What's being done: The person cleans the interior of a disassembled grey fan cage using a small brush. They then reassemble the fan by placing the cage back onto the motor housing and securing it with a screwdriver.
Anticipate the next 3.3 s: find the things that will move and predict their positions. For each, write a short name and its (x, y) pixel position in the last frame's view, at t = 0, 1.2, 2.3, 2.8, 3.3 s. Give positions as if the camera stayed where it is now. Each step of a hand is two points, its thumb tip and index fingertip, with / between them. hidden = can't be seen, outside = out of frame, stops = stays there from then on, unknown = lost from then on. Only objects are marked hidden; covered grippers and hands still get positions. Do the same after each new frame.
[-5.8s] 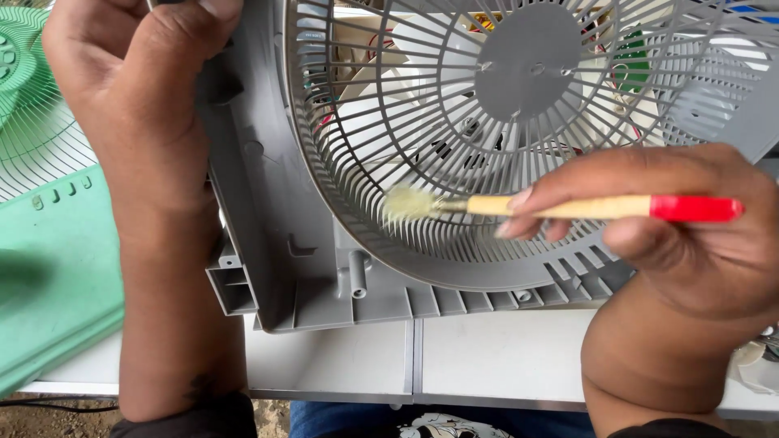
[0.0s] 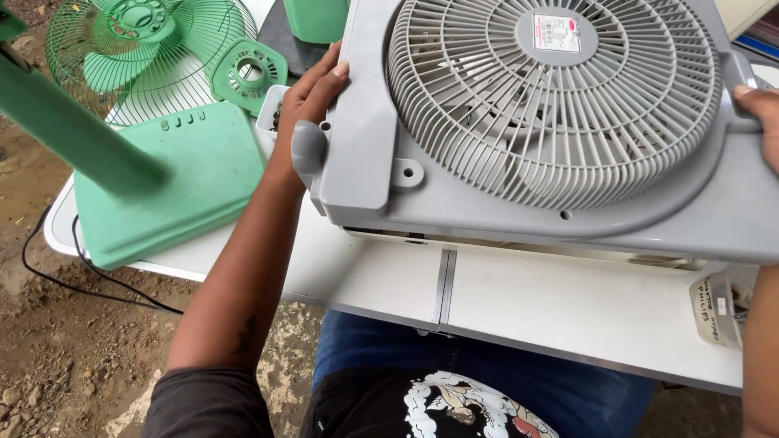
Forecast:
grey fan cage cover: (555, 36) (525, 68) (514, 82) (526, 67) (520, 83)
small brush with red-tipped wooden handle: hidden (738, 116) (734, 122) (755, 124) (732, 127)
left hand: (343, 71)/(344, 44) (333, 107)/(339, 81) (330, 113)/(334, 84) (324, 97)/(332, 66) (332, 109)/(340, 83)
right hand: (740, 86)/(733, 103) (695, 104)/(703, 111) (687, 118)/(700, 113) (711, 113)/(731, 107) (685, 126)/(701, 121)

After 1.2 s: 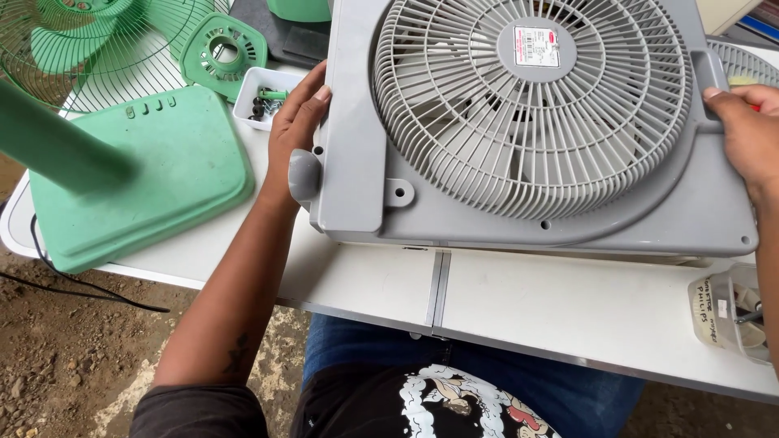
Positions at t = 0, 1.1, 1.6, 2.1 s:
grey fan cage cover: (536, 49) (522, 64) (538, 48) (530, 65)
small brush with red-tipped wooden handle: (755, 102) (753, 110) (776, 113) (752, 116)
left hand: (323, 93)/(330, 63) (320, 98)/(323, 65) (313, 81)/(321, 44) (322, 94)/(330, 64)
right hand: (710, 89)/(717, 97) (703, 105)/(717, 100) (730, 100)/(750, 93) (701, 113)/(718, 108)

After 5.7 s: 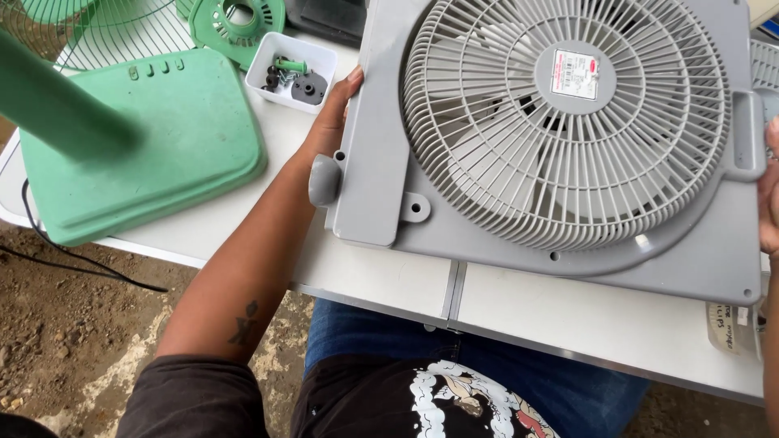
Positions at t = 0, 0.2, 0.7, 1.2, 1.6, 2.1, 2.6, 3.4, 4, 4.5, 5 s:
small brush with red-tipped wooden handle: hidden hidden hidden hidden hidden hidden hidden hidden outside (580, 86) (607, 110)
left hand: (362, 67)/(400, 73) (364, 66)/(406, 63) (375, 52)/(432, 64) (389, 47)/(442, 52) (377, 49)/(418, 58) (378, 59)/(400, 66) (363, 66)/(368, 80) (366, 59)/(382, 70) (355, 60)/(368, 63) (366, 56)/(393, 68) (367, 57)/(394, 68)
right hand: (767, 118)/(723, 117) (758, 116)/(725, 121) (734, 117)/(724, 137) (720, 99)/(725, 135) (726, 102)/(733, 120) (726, 104)/(716, 126) (730, 114)/(720, 126) (727, 134)/(711, 144) outside (564, 171)/(559, 102) (601, 167)/(591, 129)

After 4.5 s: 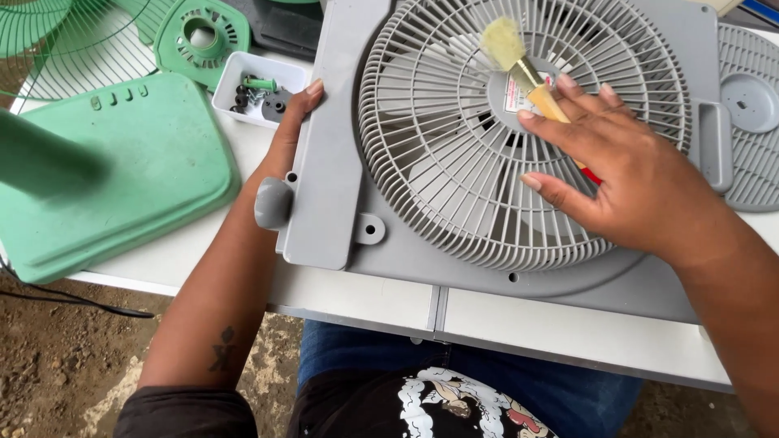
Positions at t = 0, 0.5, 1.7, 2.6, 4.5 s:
small brush with red-tipped wooden handle: (544, 100) (573, 122) outside (759, 283) (759, 283)
left hand: (320, 82)/(352, 90) (321, 83)/(352, 90) (309, 79)/(311, 82) (318, 88)/(319, 92) (306, 78)/(337, 67)
right hand: (532, 189)/(523, 117) (570, 181)/(559, 143) outside (776, 274)/(775, 296) (746, 102)/(736, 77)

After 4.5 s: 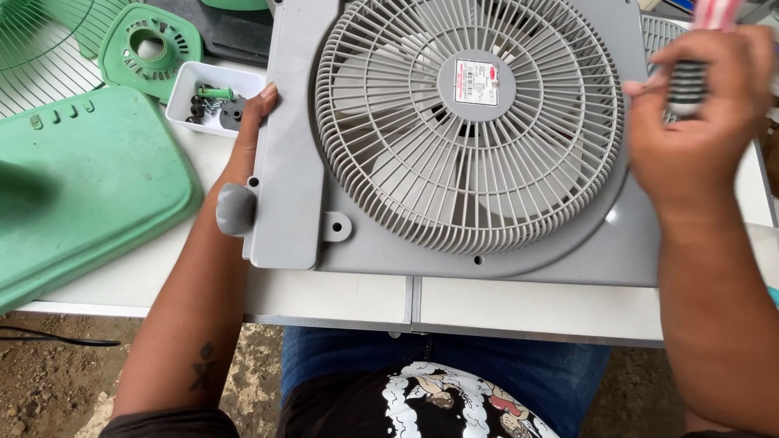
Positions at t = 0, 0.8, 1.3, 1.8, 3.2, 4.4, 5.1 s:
stars-and-stripes screwdriver: (708, 24) (500, 75) (496, 73) (497, 78) (724, 76) (695, 35) (687, 59)
small metal screw: hidden hidden hidden (206, 110) outside outside (575, 18)
left hand: (268, 90)/(298, 78) (269, 97)/(297, 104) (170, 105)/(184, 98) (196, 116)/(207, 112) outside outside (563, 12)/(569, 18)
right hand: (672, 88)/(660, 66) (553, 102)/(530, 114) (547, 101)/(527, 111) (551, 105)/(527, 117) (749, 104)/outside (711, 52)/(732, 25) (745, 36)/(712, 51)

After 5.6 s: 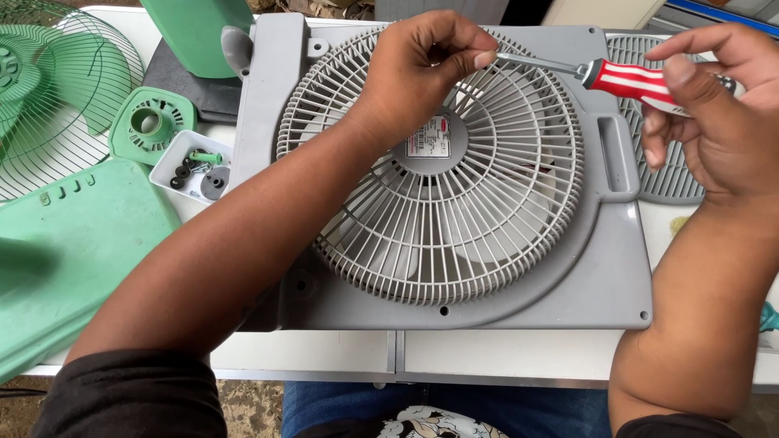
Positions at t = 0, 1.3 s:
stars-and-stripes screwdriver: (615, 78) (608, 60)
small metal screw: (494, 55) (479, 65)
left hand: (492, 54)/(490, 52) outside
right hand: (662, 62)/(658, 59) (702, 15)/(679, 66)

